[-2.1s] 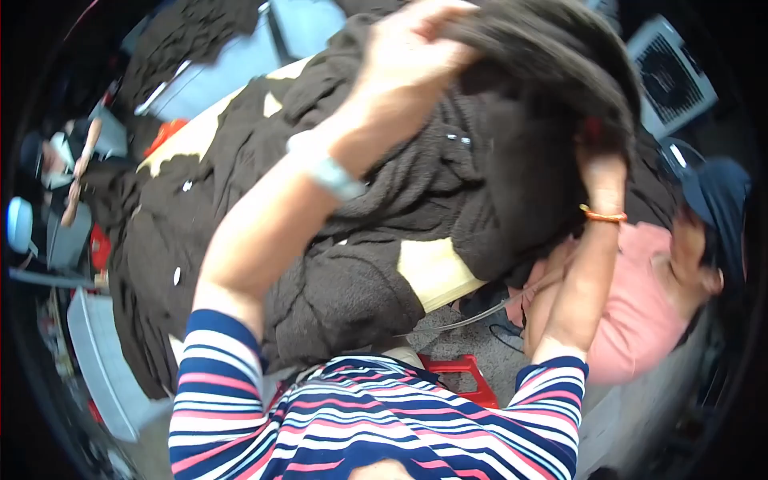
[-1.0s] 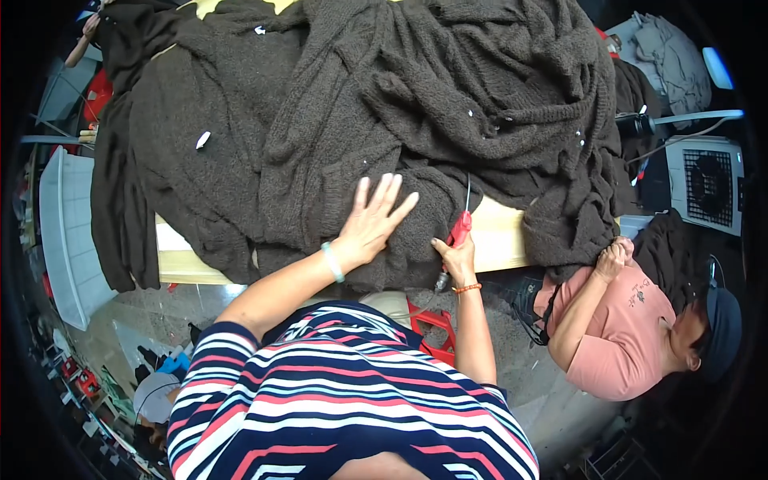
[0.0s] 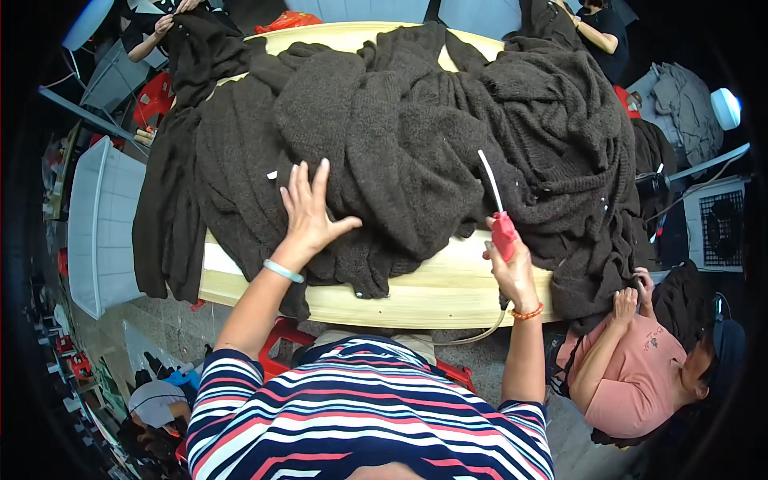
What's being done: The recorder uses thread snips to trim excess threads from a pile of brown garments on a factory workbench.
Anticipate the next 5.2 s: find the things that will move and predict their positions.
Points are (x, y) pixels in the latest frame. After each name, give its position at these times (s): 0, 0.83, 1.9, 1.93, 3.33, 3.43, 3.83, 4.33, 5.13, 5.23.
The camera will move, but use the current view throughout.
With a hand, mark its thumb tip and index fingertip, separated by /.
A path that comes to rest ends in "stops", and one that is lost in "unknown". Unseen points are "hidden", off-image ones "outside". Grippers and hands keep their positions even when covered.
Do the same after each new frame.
red-handled thread trimming tool: (503, 228) (472, 235) (461, 217) (460, 217) (378, 251) (377, 252) (387, 266) (393, 281) (378, 260) (378, 248)
brown knit cardigan: (378, 168) (350, 176) (341, 147) (332, 147) (305, 148) (302, 150) (303, 157) (295, 165) (297, 154) (293, 148)
left hand: (354, 222)/(323, 161) (279, 218)/(277, 187) (340, 157)/(349, 129) (341, 149)/(347, 129) (314, 247)/(315, 228) (311, 240)/(312, 229) (326, 220)/(328, 213) (300, 257)/(310, 235) (323, 215)/(323, 192) (328, 196)/(324, 171)
right hand: (489, 244)/(491, 220) (470, 253)/(470, 227) (452, 239)/(449, 216) (456, 240)/(453, 215) (397, 270)/(397, 253) (397, 273)/(396, 256) (404, 288)/(404, 278) (412, 293)/(401, 280) (389, 279)/(382, 261) (382, 266)/(376, 248)

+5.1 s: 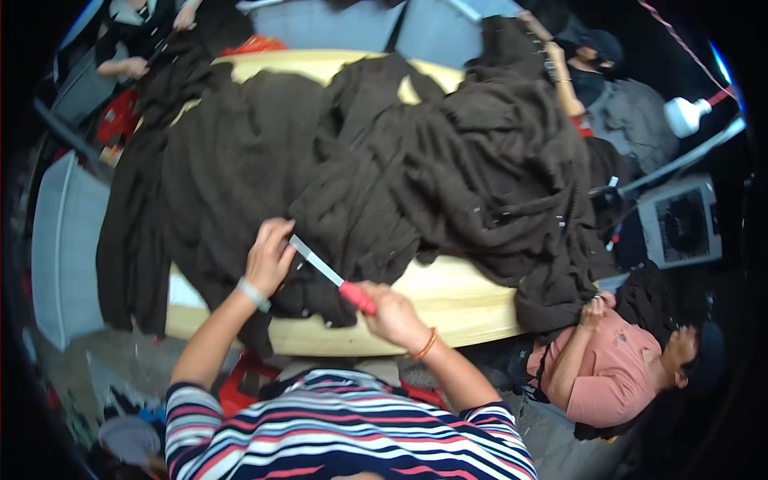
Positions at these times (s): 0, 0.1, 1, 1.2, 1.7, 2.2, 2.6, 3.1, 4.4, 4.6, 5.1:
red-handled thread trimming tool: (349, 290) (349, 279) (356, 289) (366, 296) (358, 308) (332, 312) (351, 300) (369, 302) (400, 282) (369, 304) (376, 283)
brown knit cardigan: (270, 186) (266, 180) (270, 189) (274, 189) (262, 183) (256, 174) (269, 177) (265, 195) (258, 177) (262, 178) (265, 172)
left hand: (292, 248)/(292, 225) (296, 229)/(292, 203) (300, 226)/(297, 223) (300, 268)/(299, 246) (290, 254)/(290, 255) (260, 233)/(266, 226) (289, 263)/(284, 246) (264, 233)/(266, 237) (313, 226)/(308, 206) (308, 233)/(306, 226) (313, 228)/(296, 203)
right hand: (361, 308)/(354, 291) (354, 296)/(347, 278) (370, 306)/(372, 300) (377, 314)/(376, 303) (369, 328)/(369, 316) (354, 327)/(349, 317) (367, 316)/(364, 304) (381, 319)/(378, 303) (405, 298)/(406, 287) (386, 315)/(387, 309) (387, 296)/(387, 287)

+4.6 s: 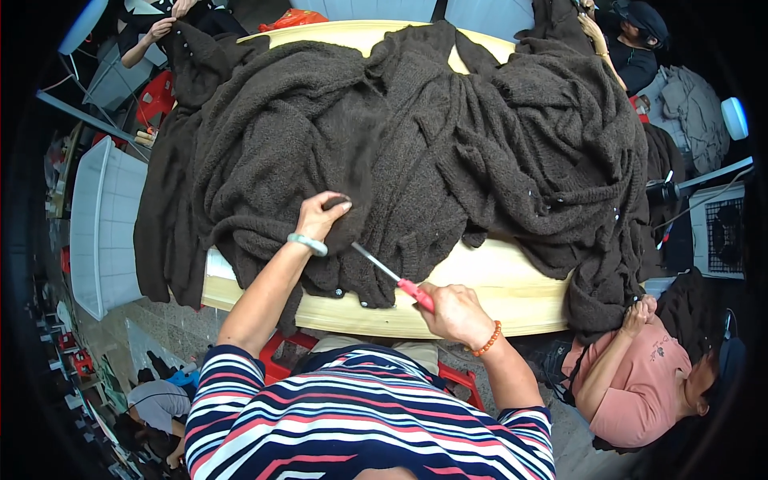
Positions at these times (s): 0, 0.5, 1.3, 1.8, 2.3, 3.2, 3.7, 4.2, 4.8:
red-handled thread trimming tool: (408, 287) (417, 265) (426, 279) (403, 318) (391, 295) (368, 299) (323, 303) (527, 300) (647, 279)
brown knit cardigan: (300, 150) (302, 145) (285, 167) (289, 179) (284, 176) (293, 166) (294, 187) (527, 307) (608, 262)
left hand: (349, 208)/(347, 200) (354, 202)/(336, 177) (342, 236)/(336, 233) (336, 261)/(339, 261) (213, 229)/(211, 225) (293, 268)/(300, 261) (240, 272)/(236, 271) (502, 478)/(509, 479) (542, 272)/(551, 251)
right hand: (424, 301)/(427, 294) (427, 280)/(428, 270) (431, 298)/(434, 288) (416, 331)/(419, 321) (400, 309)/(402, 298) (389, 310)/(393, 302) (353, 307)/(353, 298) (575, 323)/(563, 294) (655, 286)/(659, 284)

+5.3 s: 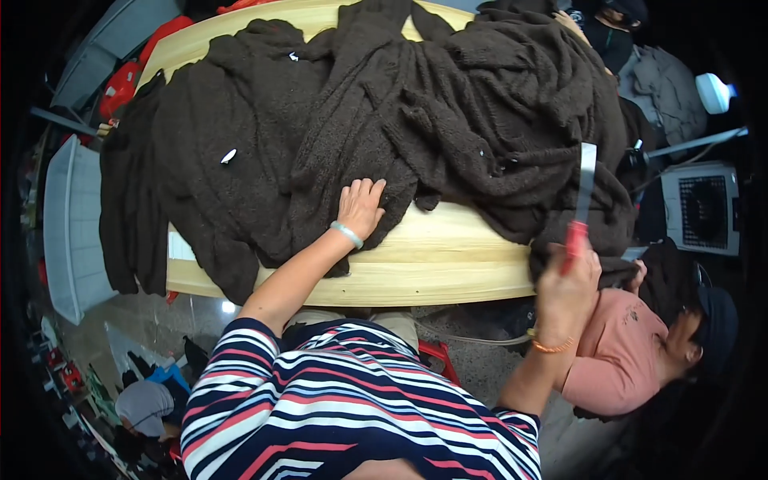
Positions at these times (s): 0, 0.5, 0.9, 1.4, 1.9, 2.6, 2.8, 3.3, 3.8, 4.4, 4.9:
red-handled thread trimming tool: (577, 234) (363, 256) (364, 219) (499, 130) (429, 160) (377, 169) (375, 188) (401, 228) (389, 214) (404, 232) (399, 229)
brown knit cardigan: (354, 138) (328, 133) (312, 125) (298, 117) (249, 141) (267, 172) (240, 181) (241, 171) (245, 156) (268, 140) (308, 132)
left hand: (381, 210)/(380, 183) (310, 177)/(313, 172) (306, 180)/(310, 176) (139, 190)/(147, 178) (262, 134)/(253, 118) (321, 156)/(317, 154) (306, 177)/(307, 176) (327, 190)/(330, 198) (310, 199)/(296, 186) (322, 183)/(333, 175) (316, 182)/(339, 174)
right hand: (561, 253)/(578, 231) (380, 277)/(378, 256) (371, 243)/(375, 229) (481, 143)/(493, 132) (425, 181)/(418, 153) (384, 196)/(383, 188) (386, 215)/(385, 199) (410, 250)/(405, 232) (401, 232)/(397, 216) (416, 244)/(414, 227) (417, 245)/(413, 228)

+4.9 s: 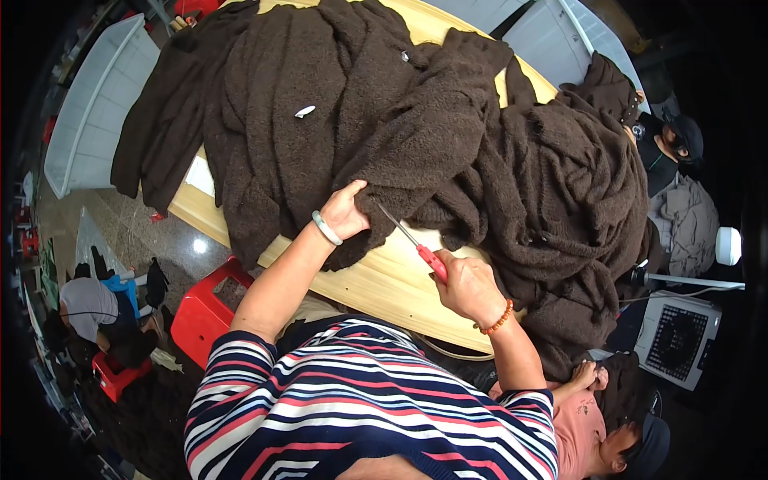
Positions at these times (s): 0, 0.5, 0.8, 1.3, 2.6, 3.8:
red-handled thread trimming tool: (427, 254) (431, 259) (431, 273) (430, 289) (486, 256) (472, 216)
brown knit cardigan: (420, 144) (420, 143) (421, 146) (419, 146) (431, 183) (398, 155)
left hand: (365, 178)/(387, 179) (357, 179)/(388, 184) (366, 196)/(375, 191) (361, 207)/(376, 203) (395, 245)/(387, 247) (318, 139)/(313, 136)
right hand: (438, 274)/(440, 258) (440, 281)/(440, 267) (443, 290)/(443, 278) (441, 310)/(441, 298) (483, 274)/(486, 263) (464, 234)/(470, 224)

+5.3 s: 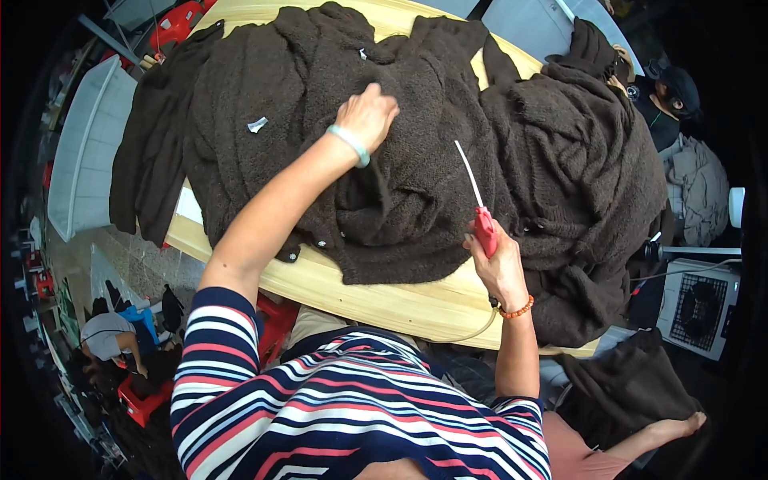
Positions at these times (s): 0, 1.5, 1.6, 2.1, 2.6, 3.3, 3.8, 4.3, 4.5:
red-handled thread trimming tool: (484, 221) (456, 257) (459, 255) (439, 261) (412, 288) (423, 285) (399, 306) (433, 250) (409, 266)
brown knit cardigan: (396, 162) (429, 176) (424, 174) (416, 173) (418, 174) (409, 174) (410, 169) (404, 171) (403, 175)
left hand: (396, 111)/(389, 111) (418, 176)/(417, 170) (413, 174)/(412, 170) (397, 165)/(398, 160) (390, 183)/(392, 182) (341, 212)/(349, 203) (362, 240)/(364, 232) (396, 166)/(398, 162) (375, 179)/(376, 174)
right hand: (473, 238)/(476, 227) (456, 277)/(466, 273) (457, 276)/(467, 272) (440, 282)/(451, 276) (417, 304)/(431, 300) (425, 301)/(435, 297) (411, 319)/(420, 311) (433, 271)/(444, 270) (414, 291)/(424, 288)

